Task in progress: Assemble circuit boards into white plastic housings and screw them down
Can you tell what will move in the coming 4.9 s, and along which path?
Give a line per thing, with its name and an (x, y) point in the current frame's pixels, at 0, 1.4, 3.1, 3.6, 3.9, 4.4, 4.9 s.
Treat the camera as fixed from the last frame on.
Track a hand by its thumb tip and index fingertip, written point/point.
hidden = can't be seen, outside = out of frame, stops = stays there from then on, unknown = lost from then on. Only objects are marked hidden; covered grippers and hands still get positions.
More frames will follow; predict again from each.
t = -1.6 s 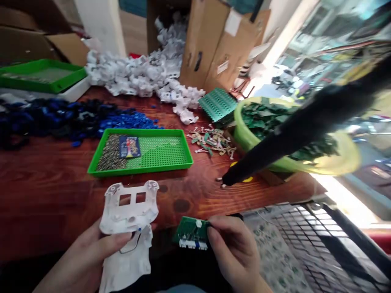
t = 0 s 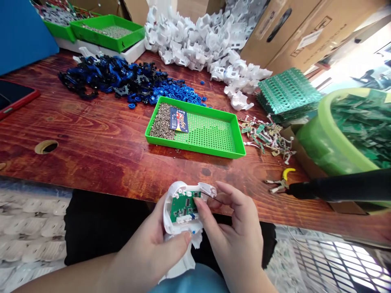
white plastic housing: (183, 230) (176, 229) (153, 171) (135, 171) (122, 172) (98, 172) (177, 241)
large green circuit board: (185, 207) (179, 203) (151, 154) (131, 151) (116, 149) (89, 145) (173, 204)
round blue plastic button: (202, 82) (202, 82) hidden hidden hidden (121, 161) (181, 248)
left hand: (194, 224)/(186, 185) (183, 226)/(187, 193) (154, 172)/(170, 157) unknown
right hand: (201, 204)/(215, 183) (190, 223)/(182, 213) (207, 86)/(208, 91) (185, 74)/(190, 72) (187, 67)/(192, 69) (113, 162)/(95, 142) (187, 258)/(181, 243)

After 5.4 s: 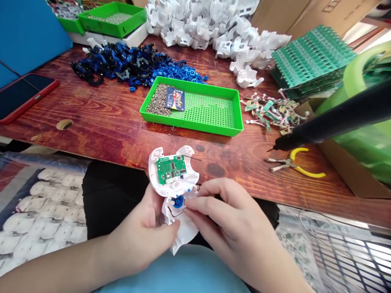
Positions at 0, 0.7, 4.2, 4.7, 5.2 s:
white plastic housing: (175, 196) (174, 202) (179, 154) stops
large green circuit board: (172, 168) (171, 172) (183, 139) stops
round blue plastic button: (178, 201) hidden (178, 160) stops
right hand: (192, 208)/(185, 206) (180, 215)/(174, 207) unknown

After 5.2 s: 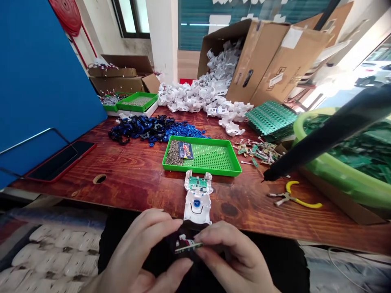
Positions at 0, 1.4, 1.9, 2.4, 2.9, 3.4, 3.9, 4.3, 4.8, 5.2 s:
small green circuit board with wires: (188, 247) hidden hidden hidden (202, 243) (203, 249) (206, 249) (205, 248) (205, 254) (204, 253)
black plastic bracket: hidden (121, 140) (124, 149) (155, 189) (189, 244) (193, 250) (197, 251) (197, 251) (197, 253) (198, 250)
left hand: (177, 256)/(179, 228) (120, 152)/(115, 143) (128, 151)/(124, 148) (154, 190)/(152, 174) (198, 248)/(200, 237) (199, 254)/(212, 243) (203, 260)/(208, 245) (204, 262)/(209, 250) (201, 261)/(198, 251) (198, 255)/(197, 242)

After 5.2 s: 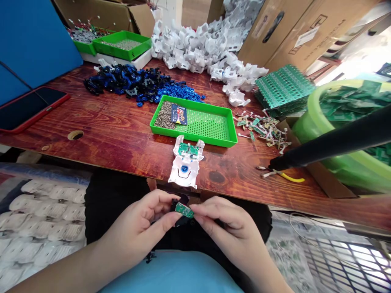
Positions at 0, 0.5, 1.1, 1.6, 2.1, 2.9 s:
small green circuit board with wires: (185, 211) (185, 210) (182, 215) (184, 213) (180, 212) (180, 235)
black plastic bracket: (180, 208) (179, 209) (177, 213) (178, 212) (178, 214) (175, 234)
left hand: (179, 212)/(180, 202) (178, 210)/(179, 202) (178, 215)/(177, 206) (177, 218)/(178, 207) (173, 214)/(177, 205) (165, 237)/(175, 226)
right hand: (200, 217)/(187, 209) (200, 221)/(185, 207) (199, 224)/(182, 220) (200, 224)/(183, 218) (201, 220)/(184, 210) (189, 235)/(191, 233)

